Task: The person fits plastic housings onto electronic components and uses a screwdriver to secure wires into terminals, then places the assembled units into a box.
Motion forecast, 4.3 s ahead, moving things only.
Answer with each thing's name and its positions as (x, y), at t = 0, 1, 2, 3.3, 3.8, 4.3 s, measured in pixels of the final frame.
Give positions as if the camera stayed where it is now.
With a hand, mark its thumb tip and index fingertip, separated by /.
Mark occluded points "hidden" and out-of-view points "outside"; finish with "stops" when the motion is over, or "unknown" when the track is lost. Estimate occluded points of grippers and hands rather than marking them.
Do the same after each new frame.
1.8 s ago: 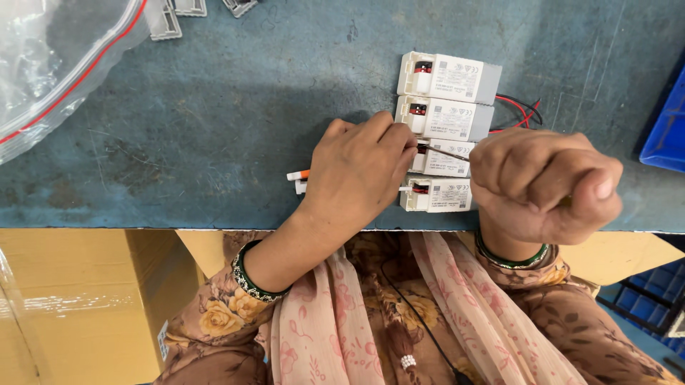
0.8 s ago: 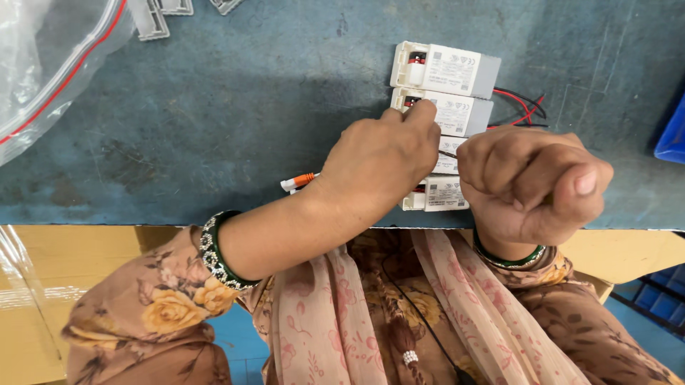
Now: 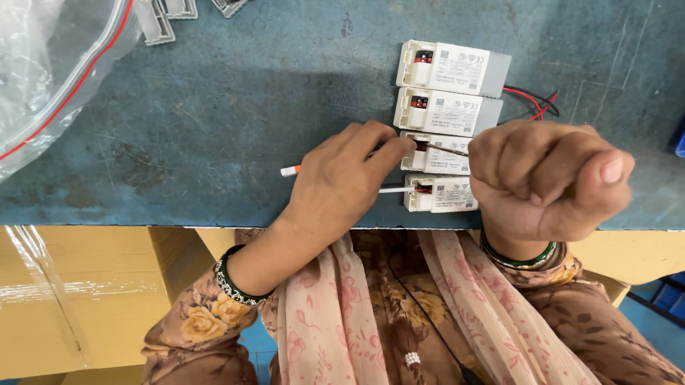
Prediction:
yellow-handled screwdriver: (471, 156) (515, 143) (538, 136) (541, 78) (532, 78) (529, 77)
clear zip bag of cables: (48, 64) (48, 64) (48, 64) outside outside outside
white cable with orange connector: (348, 159) hidden (349, 91) stops
left hand: (385, 162)/(403, 143) (406, 197)/(416, 169) (103, 209)/(125, 166) outside outside outside
right hand: (615, 156)/(544, 198) outside/(614, 160) outside/(641, 154) outside/(644, 89) outside/(634, 82) outside/(630, 70)

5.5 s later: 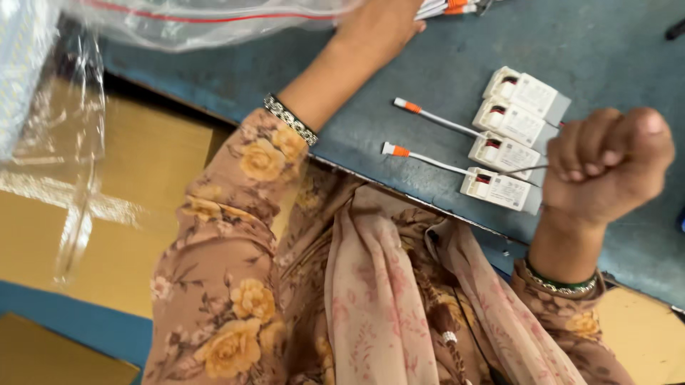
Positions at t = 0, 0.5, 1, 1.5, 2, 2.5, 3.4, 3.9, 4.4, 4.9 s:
yellow-handled screwdriver: (550, 165) (570, 157) (513, 193) (437, 243) (500, 228) (539, 194) (529, 213) (554, 155) (537, 155) (529, 161)
white cable with orange connector: hidden hidden hidden (373, 230) (466, 183) (482, 181) (479, 186) (429, 133) (426, 138) (425, 139)
right hand: (651, 121)/(608, 165) (627, 134)/(613, 163) unknown

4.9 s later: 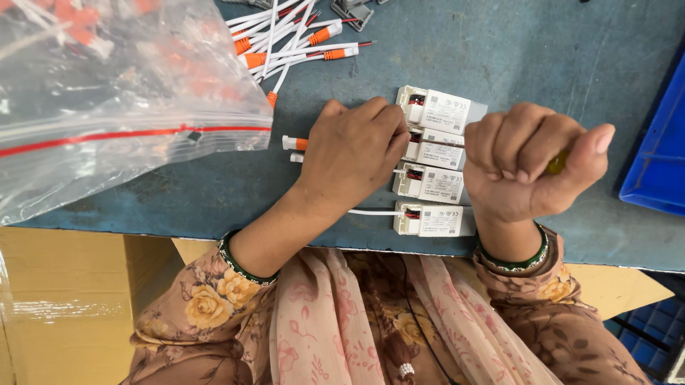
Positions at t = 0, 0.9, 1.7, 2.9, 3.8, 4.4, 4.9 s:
yellow-handled screwdriver: (471, 149) (461, 150) (452, 146) (453, 147) (452, 150) (454, 149) (457, 146)
white cable with orange connector: (347, 142) (341, 145) (341, 145) (346, 152) (347, 148) (349, 159) (353, 146)
left hand: (406, 133)/(393, 135) (406, 138)/(396, 133) (403, 132)/(402, 133) (386, 149)/(394, 134) (405, 146)/(397, 136) (398, 140)/(397, 130) (387, 154)/(397, 138)
right hand: (613, 132)/(531, 173) (588, 132)/(523, 176) (569, 132)/(512, 176) (567, 124)/(510, 171) (566, 130)/(507, 175) (569, 131)/(510, 176) (572, 127)/(513, 172)

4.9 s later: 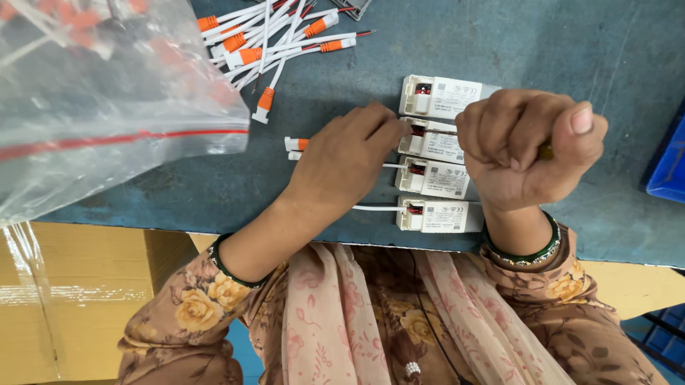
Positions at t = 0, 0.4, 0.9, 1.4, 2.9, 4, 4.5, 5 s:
yellow-handled screwdriver: (462, 135) (457, 138) (512, 117) (513, 120) (500, 129) (527, 167) (503, 143) (637, 80)
white cable with orange connector: (348, 138) (346, 119) (275, 148) stops
white cable with orange connector: hidden hidden hidden hidden (398, 136) (350, 147) (390, 155) (345, 135)
left hand: (390, 144)/(400, 127) (394, 142)/(396, 134) (298, 56)/(299, 39) outside (397, 155)/(393, 140) (370, 140)/(380, 136) (402, 170)/(402, 166) (386, 129)/(387, 120)
right hand: (591, 112)/(525, 161) (582, 119)/(525, 163) outside/(594, 132) (582, 25)/(548, 26) (426, 128)/(428, 126) (448, 103)/(472, 103) (435, 129)/(437, 129) outside

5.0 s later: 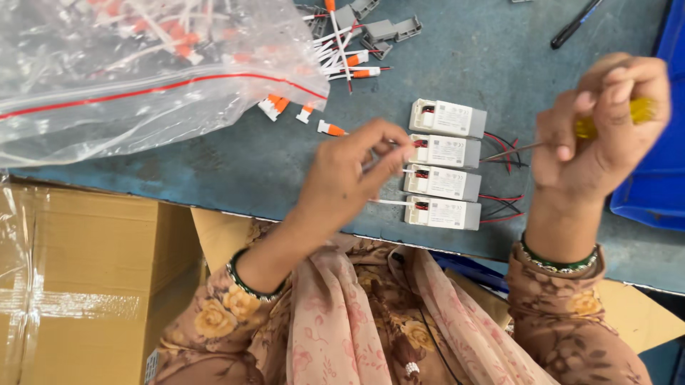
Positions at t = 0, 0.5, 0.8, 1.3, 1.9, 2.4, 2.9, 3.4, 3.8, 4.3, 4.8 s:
yellow-handled screwdriver: (567, 137) (528, 119) (520, 122) (501, 131) (506, 129) (480, 140) (469, 141) (463, 150) (482, 142) (470, 143) (466, 145)
white cable with orange connector: (380, 153) (382, 114) (390, 112) (390, 127) (376, 134) (374, 135) (376, 124) (376, 127) (381, 123) (382, 128) (379, 133)
white LED driver: (448, 119) (448, 119) (448, 119) (448, 119) (448, 119) (448, 119) (446, 137) (442, 152) (447, 152) (444, 160) (444, 160)
white LED driver: (443, 151) (443, 151) (443, 151) (443, 151) (430, 173) (421, 184) stops
left hand: (411, 150)/(410, 146) (425, 122)/(420, 114) (437, 127)/(435, 119) (441, 123)/(435, 120) (424, 132)/(415, 131) (418, 137)/(411, 139) (421, 139)/(415, 135) (415, 144)/(415, 143) (425, 147)/(424, 141) (426, 147)/(423, 145) (428, 152)/(423, 145)
right hand: (620, 91)/(599, 98) (640, 79)/(566, 124) (471, 120)/(473, 108) (454, 128)/(460, 125) (615, 91)/(547, 147) (568, 107)/(518, 160) (548, 117)/(515, 163) (537, 137)/(508, 177) (574, 113)/(533, 157) (545, 114)/(515, 159) (541, 115)/(509, 161)

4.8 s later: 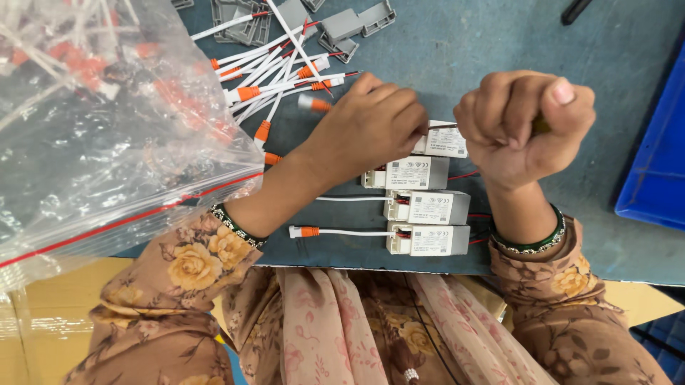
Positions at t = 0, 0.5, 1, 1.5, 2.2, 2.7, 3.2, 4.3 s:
white cable with orange connector: (359, 115) (361, 133) (370, 138) (356, 139) (374, 131) (381, 132) (377, 142) (384, 124)
left hand: (421, 131)/(413, 125) (419, 136)/(420, 125) (418, 130)/(418, 117) (412, 131)/(407, 128) (411, 133)/(402, 121) (408, 127)/(407, 124) (397, 150)/(408, 134) (413, 110)/(411, 111)
right hand: (569, 83)/(523, 141) (580, 81)/(529, 137) (557, 82)/(518, 136) (565, 86)/(521, 139) (565, 94)/(519, 146) (559, 94)/(514, 148) (565, 97)/(519, 150) (561, 88)/(515, 143)

